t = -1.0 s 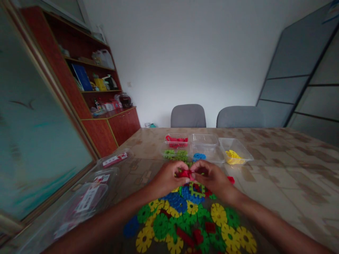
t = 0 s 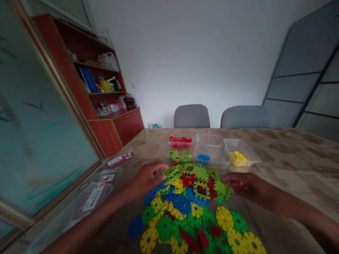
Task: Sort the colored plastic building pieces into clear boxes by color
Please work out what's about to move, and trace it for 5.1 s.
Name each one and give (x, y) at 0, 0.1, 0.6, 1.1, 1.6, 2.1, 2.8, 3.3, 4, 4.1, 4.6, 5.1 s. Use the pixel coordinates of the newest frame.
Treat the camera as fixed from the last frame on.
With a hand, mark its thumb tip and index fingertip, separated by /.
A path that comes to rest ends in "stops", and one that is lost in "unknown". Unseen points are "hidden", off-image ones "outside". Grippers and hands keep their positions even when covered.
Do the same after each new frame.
bunch of yellow flower discs: (244, 241) (244, 241) (244, 241) (244, 241) (244, 241) (244, 241) (244, 241) (244, 241) (244, 241) (244, 241) (250, 247) (247, 247)
red square frame: hidden hidden hidden (191, 187) (194, 198) stops
left hand: (165, 175)/(168, 168) (166, 186)/(169, 174) (172, 180)/(175, 174) (180, 178)/(182, 172) (182, 186)/(186, 179) (175, 199)/(183, 182) (173, 194)/(184, 188) (175, 197)/(185, 191) (172, 229)/(186, 195) (173, 226)/(186, 194) (182, 227)/(194, 203) (181, 227)/(194, 205)

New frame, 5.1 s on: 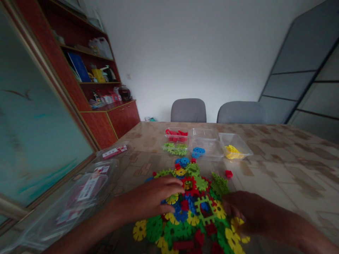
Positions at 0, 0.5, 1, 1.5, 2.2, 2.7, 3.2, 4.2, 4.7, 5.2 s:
bunch of yellow flower discs: (235, 229) (228, 215) (227, 207) (233, 232) (237, 157) (232, 150) stops
bunch of light green pieces: hidden hidden hidden hidden hidden hidden (168, 188) (166, 173) (166, 176) (171, 143)
light green square frame: (206, 209) (206, 209) (206, 209) (210, 226) (214, 222) stops
left hand: (175, 214)/(188, 194) (175, 212)/(188, 194) (175, 212)/(188, 194) (175, 213)/(188, 195) (175, 210)/(188, 191) (170, 198)/(181, 182) (164, 208)/(177, 183) (164, 182)/(171, 163) (162, 186)/(171, 168) (169, 149)/(176, 138)
right hand: (248, 232)/(230, 218) (239, 218)/(228, 214) (233, 213)/(224, 207) (239, 250)/(207, 213) (234, 156)/(236, 156) (237, 146)/(233, 145) (223, 241)/(201, 205) (215, 215)/(197, 208) unknown

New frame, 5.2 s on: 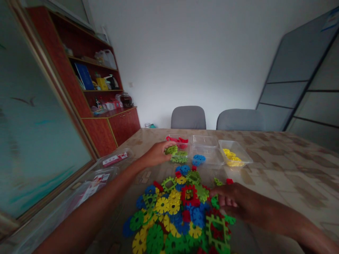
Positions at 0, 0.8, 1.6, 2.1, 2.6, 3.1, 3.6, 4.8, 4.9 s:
bunch of light green frames: hidden hidden hidden hidden hidden hidden (188, 181) (192, 192) (192, 193)
red square frame: (190, 195) (190, 195) (190, 195) (190, 195) (190, 195) (191, 200) (194, 200) (211, 240) (211, 240)
left hand: (170, 157)/(177, 145) (178, 151)/(175, 152) (180, 149)/(178, 150) (157, 195)/(165, 183) unknown
right hand: (219, 209)/(216, 208) (223, 201)/(214, 198) (229, 191)/(222, 187) (224, 200)/(211, 185) (210, 194)/(202, 181) (210, 201)/(201, 197) (209, 192)/(203, 194) (215, 194)/(211, 197) (217, 192)/(210, 193)

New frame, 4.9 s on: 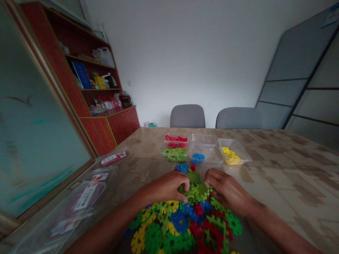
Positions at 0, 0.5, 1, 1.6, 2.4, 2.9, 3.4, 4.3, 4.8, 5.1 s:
bunch of light green frames: (191, 192) (189, 198) (179, 158) (174, 153) stops
light green gear: (202, 189) (206, 194) (204, 196) (206, 190) (178, 150) (178, 150) (178, 150) (178, 150) hidden hidden
clear lid with label: (85, 198) (85, 198) (85, 198) (85, 198) (85, 198) (85, 198) (83, 201) (110, 177) stops
left hand: (186, 204)/(187, 194) (185, 213)/(191, 198) (174, 168)/(178, 162) (168, 151)/(171, 150) (166, 166)/(172, 156) (172, 158)/(171, 153) (112, 183)/(115, 169) (150, 195)/(156, 181) (168, 216)/(179, 192) (178, 220)/(186, 198)
right hand: (216, 191)/(209, 191) (211, 208)/(200, 190) (210, 208)/(197, 187) (210, 202)/(199, 184) (183, 149)/(183, 144) (199, 164)/(194, 163) (201, 164)/(196, 165) (207, 193)/(202, 191) (203, 214)/(190, 205) (200, 199)/(199, 210)

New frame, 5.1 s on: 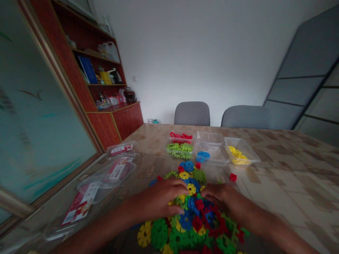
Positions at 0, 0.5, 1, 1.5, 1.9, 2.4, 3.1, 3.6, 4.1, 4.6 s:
bunch of blue flower discs: (201, 205) (204, 210) (203, 208) (200, 205) (198, 206) (198, 208) (198, 208) (198, 212) (197, 211) (196, 204)
left hand: (183, 216)/(192, 196) (181, 239)/(194, 210) (187, 227)/(189, 218) (180, 203)/(179, 205) (186, 212)/(189, 204) (186, 224)/(191, 201) (189, 226)/(192, 202) (188, 229)/(189, 209) (189, 231)/(191, 202) (188, 211)/(184, 206)
right hand: (206, 197)/(205, 208) (211, 225)/(196, 202) (208, 215)/(208, 210) (202, 211)/(196, 203) (200, 215)/(195, 200) (210, 220)/(192, 200) (215, 219)/(194, 200) (213, 222)/(196, 205) (210, 222)/(203, 207) (197, 209)/(196, 203)

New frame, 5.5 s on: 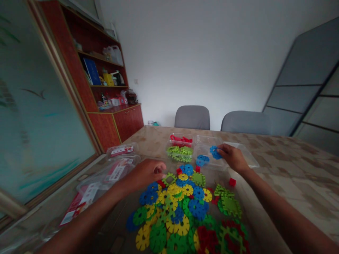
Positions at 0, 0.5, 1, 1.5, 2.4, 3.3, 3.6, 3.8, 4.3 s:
bunch of blue flower discs: (216, 152) (213, 160) stops
left hand: (164, 176)/(165, 173) (155, 196)/(163, 185) (161, 204)/(169, 190) (165, 204)/(168, 195) (169, 194)/(173, 191) (169, 209)/(174, 195) (171, 205)/(175, 196) (168, 209)/(172, 197) (168, 227)/(172, 208)
right hand: (217, 150)/(217, 152) (219, 169)/(215, 169) (220, 204)/(207, 192) (223, 197)/(214, 187) (213, 198)/(216, 197) (215, 208)/(215, 199) (215, 204)/(214, 200) (214, 205)/(214, 200) (216, 208)/(214, 201)

